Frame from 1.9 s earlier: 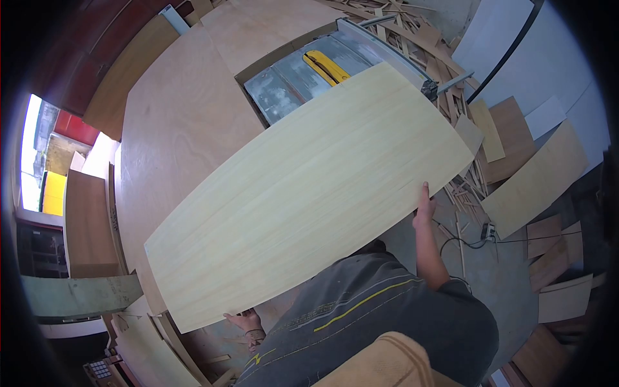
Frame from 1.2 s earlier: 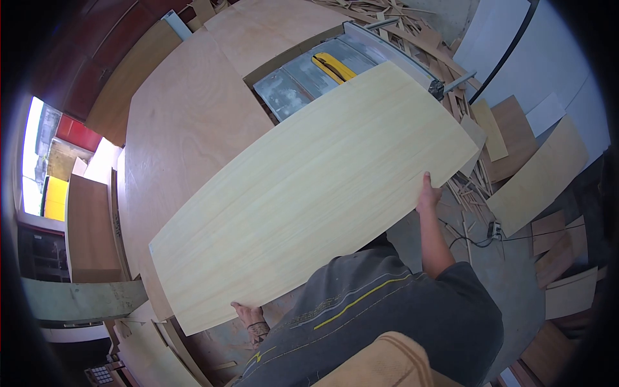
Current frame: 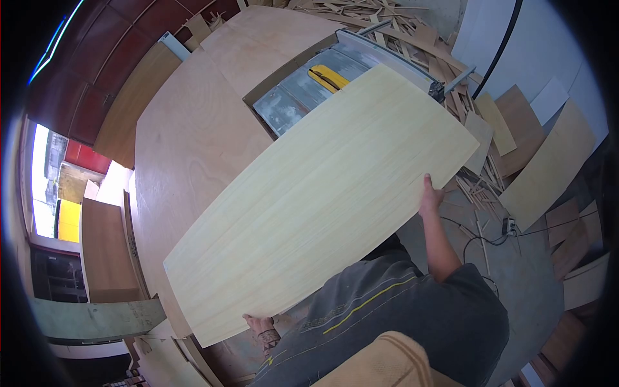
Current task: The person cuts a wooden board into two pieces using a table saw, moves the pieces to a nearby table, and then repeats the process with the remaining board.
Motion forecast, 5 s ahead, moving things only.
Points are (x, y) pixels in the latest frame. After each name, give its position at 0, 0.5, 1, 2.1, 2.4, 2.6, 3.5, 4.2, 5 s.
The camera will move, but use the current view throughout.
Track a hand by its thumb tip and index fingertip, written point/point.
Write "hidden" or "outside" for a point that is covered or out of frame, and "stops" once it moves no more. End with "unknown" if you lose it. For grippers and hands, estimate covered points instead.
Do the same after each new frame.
long pale plywood board: (317, 200) (315, 197) (309, 192) (298, 197) (296, 195) (297, 192) (289, 175) (278, 162) (269, 149)
left hand: (267, 314)/(265, 311) (261, 308)/(260, 305) (258, 303)/(255, 298) (290, 289)/(264, 277) (292, 284)/(273, 271) (291, 283)/(273, 270) (279, 264)/(261, 252) unknown
right hand: (427, 175)/(433, 178) (422, 170)/(429, 172) (416, 162)/(423, 165) (376, 192)/(384, 174) (363, 197)/(367, 180) (363, 194)/(365, 178) (349, 174)/(347, 159) (335, 159)/(333, 145) unknown

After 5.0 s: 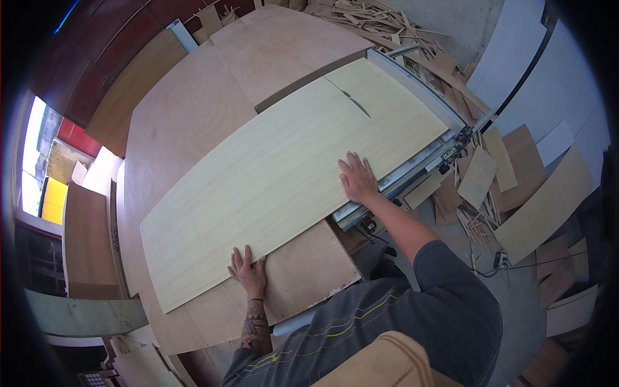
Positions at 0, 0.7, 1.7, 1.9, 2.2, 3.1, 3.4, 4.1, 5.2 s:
long pale plywood board: (285, 174) (278, 159) (272, 152) (271, 151) (264, 143) (238, 141) (236, 144) (222, 148) (222, 148)
left hand: (264, 259)/(247, 247) (253, 239)/(239, 228) (254, 230)/(236, 219) (252, 226)/(235, 216) (246, 214)/(231, 205) (225, 196)/(210, 197) (222, 198)/(208, 200) (266, 213)/(248, 212) (266, 212)/(246, 211)

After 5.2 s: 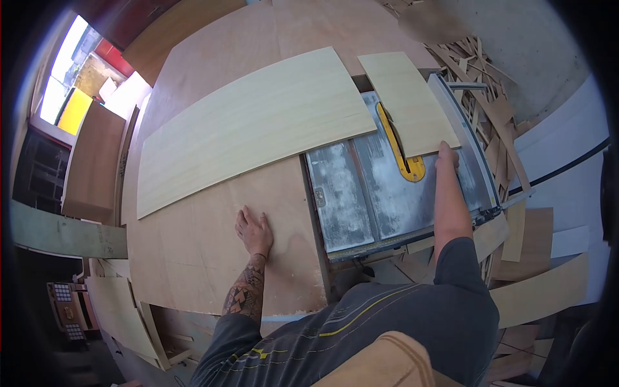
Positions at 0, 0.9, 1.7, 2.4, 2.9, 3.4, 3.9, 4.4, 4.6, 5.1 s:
small pale plywood offcut: (410, 102) (444, 122) (493, 346) (460, 316) (515, 248) (487, 255) stops
left hand: (263, 216)/(244, 208) (261, 218)/(243, 210) (269, 236)/(250, 225) (290, 268)/(270, 262) (312, 285)/(289, 282) (312, 287)/(290, 284) (314, 290)/(293, 283) (348, 386)/(345, 375) outside outside
right hand: (442, 145)/(448, 155) (485, 180)/(482, 171) (486, 378)/(488, 375) (478, 330)/(474, 330) (505, 284)/(497, 287) (427, 291)/(426, 289) (436, 311)/(438, 306) (452, 342)/(451, 341) (455, 339)/(454, 338) (454, 335)/(454, 334)

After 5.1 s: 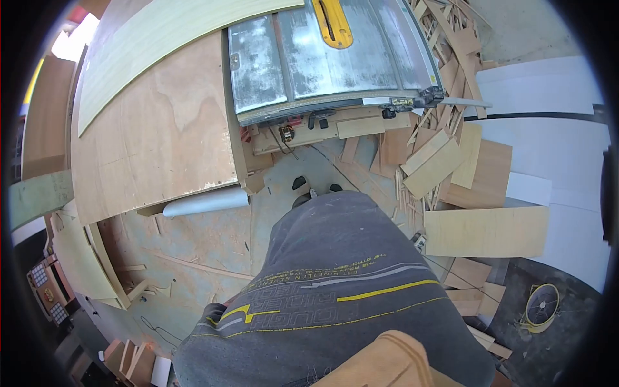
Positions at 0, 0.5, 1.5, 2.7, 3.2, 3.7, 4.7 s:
left hand: (248, 301)/(249, 292) (281, 255)/(281, 249) (354, 232)/(350, 229) (321, 127)/(309, 123) (331, 141)/(319, 138) (327, 185)/(323, 185) (303, 118)/(302, 115)
right hand: (394, 238)/(394, 237) (405, 228)/(405, 227) (419, 69)/(428, 54) (419, 67)/(428, 54) (419, 68)/(428, 54) (418, 68)/(425, 58) (420, 68)/(427, 60)

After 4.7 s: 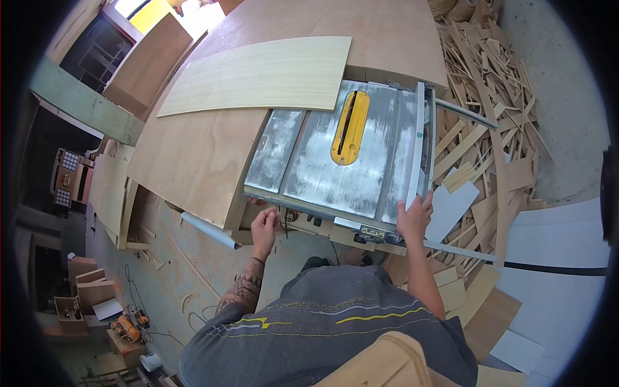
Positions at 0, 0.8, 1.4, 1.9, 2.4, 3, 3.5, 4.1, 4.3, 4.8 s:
long pale plywood board: (259, 75) (259, 77) (258, 78) (233, 108) (225, 149) (232, 176) (231, 175) (225, 194) stops
left hand: (273, 213)/(276, 210) (281, 104)/(281, 111) (266, 107)/(265, 109) (218, 156)/(219, 158) (204, 202)/(205, 204) (208, 235)/(213, 236) (208, 228)/(218, 230) (224, 251)/(236, 250) stops
right hand: (403, 204)/(419, 197) (404, 203)/(420, 195) (403, 204)/(418, 197) (403, 204)/(420, 199) (402, 202)/(419, 197) (400, 201)/(418, 196) (401, 206)/(421, 199) (286, 275)/(299, 269) (287, 278)/(301, 273) (288, 271)/(304, 264)

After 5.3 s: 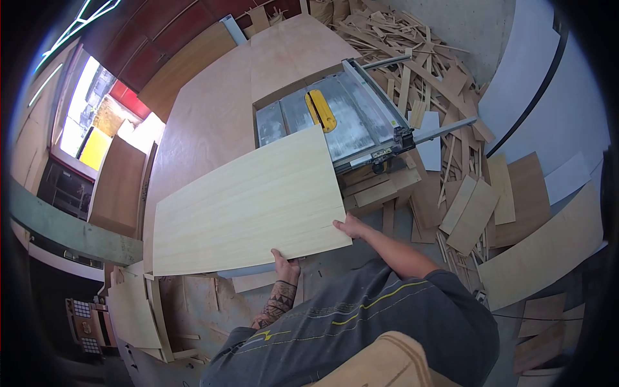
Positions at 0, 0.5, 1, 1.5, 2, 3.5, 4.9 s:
long pale plywood board: (251, 206) (252, 206) (240, 213) (248, 223) (293, 213) (331, 191) (229, 236)
left hand: (271, 248)/(281, 244) (272, 247)/(281, 243) (274, 249)/(284, 246) (239, 284)/(253, 274) (230, 289)/(238, 274) (282, 268)/(291, 257) (232, 283)/(242, 280)
right hand: (333, 221)/(341, 214) (333, 220)/(342, 213) (334, 222)/(337, 218) (354, 233)/(354, 231) (462, 184)/(461, 189) (491, 171)/(484, 171) (382, 253)/(382, 256)

